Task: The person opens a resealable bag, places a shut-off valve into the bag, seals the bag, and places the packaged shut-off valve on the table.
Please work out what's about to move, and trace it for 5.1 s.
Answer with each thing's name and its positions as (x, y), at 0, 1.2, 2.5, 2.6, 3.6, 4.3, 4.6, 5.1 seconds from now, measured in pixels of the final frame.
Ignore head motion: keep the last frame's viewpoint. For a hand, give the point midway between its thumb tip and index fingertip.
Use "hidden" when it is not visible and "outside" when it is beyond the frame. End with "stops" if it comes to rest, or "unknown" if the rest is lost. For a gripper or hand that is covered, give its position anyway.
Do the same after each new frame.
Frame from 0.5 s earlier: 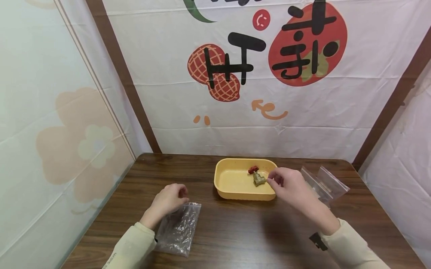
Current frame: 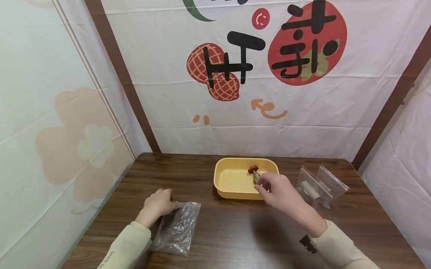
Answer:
clear resealable plastic bag: (177, 228) (180, 231) (198, 218) (200, 218) (215, 215) (227, 217) (234, 217) (240, 220)
left hand: (167, 200) (171, 202) (189, 191) (191, 191) (205, 190) (217, 194) (223, 195) (229, 196)
right hand: (247, 187) (241, 197) (247, 196) (247, 197) (248, 197) (248, 198) (245, 198) (242, 202)

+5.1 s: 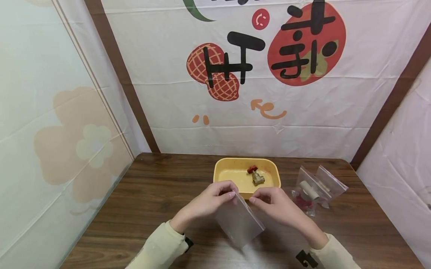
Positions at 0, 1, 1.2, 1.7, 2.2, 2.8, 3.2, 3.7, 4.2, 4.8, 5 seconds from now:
left hand: (228, 195) (231, 193) (231, 192) (232, 192) (233, 192) (230, 186) (232, 207) (234, 216) (232, 216) (233, 212) (232, 211)
right hand: (241, 201) (238, 210) (236, 210) (236, 211) (236, 212) (237, 209) (235, 209) (234, 212) stops

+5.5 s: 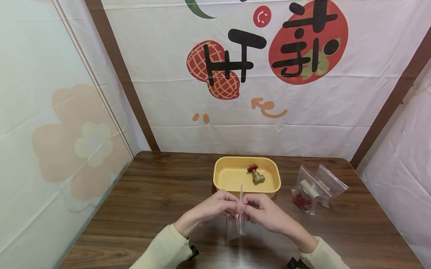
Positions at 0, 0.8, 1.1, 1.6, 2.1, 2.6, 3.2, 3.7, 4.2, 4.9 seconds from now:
left hand: (231, 212) (229, 212) (232, 212) (233, 216) (232, 217) (231, 214) (229, 212) (225, 209) (223, 207) (222, 205)
right hand: (231, 211) (231, 211) (231, 211) (231, 215) (235, 219) (237, 216) (233, 212) (235, 210) (238, 208) (237, 206)

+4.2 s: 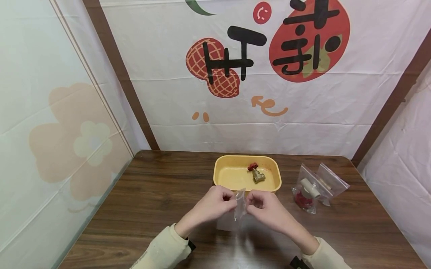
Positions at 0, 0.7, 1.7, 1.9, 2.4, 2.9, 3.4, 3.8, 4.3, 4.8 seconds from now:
left hand: (223, 206) (222, 204) (221, 202) (221, 201) (217, 199) (213, 197) (223, 193) (235, 197) (240, 198) (240, 199)
right hand: (238, 207) (237, 205) (231, 210) (229, 212) (234, 212) (240, 212) (242, 207) (239, 205) (235, 201) (233, 202)

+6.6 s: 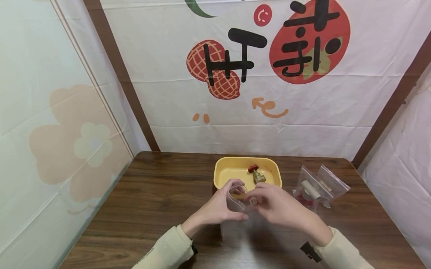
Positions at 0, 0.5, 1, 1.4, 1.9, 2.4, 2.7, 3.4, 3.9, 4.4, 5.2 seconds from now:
right hand: (242, 203) (251, 170) (253, 171) (250, 177) (249, 182) (251, 181) (252, 180) (252, 181) (254, 183) (252, 181) (252, 172)

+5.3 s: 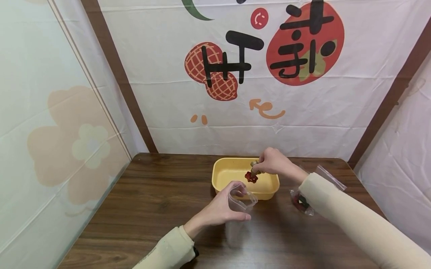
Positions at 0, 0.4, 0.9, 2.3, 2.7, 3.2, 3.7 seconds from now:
brass shut-off valve with red handwheel: (254, 171) (254, 166) (256, 161) (246, 183) (243, 187) (242, 191) (242, 194)
left hand: (239, 201) (239, 200) (239, 196) (240, 193) (241, 192) stops
right hand: (250, 171) (250, 166) (252, 160) (244, 180) (243, 185) (240, 190) (240, 192)

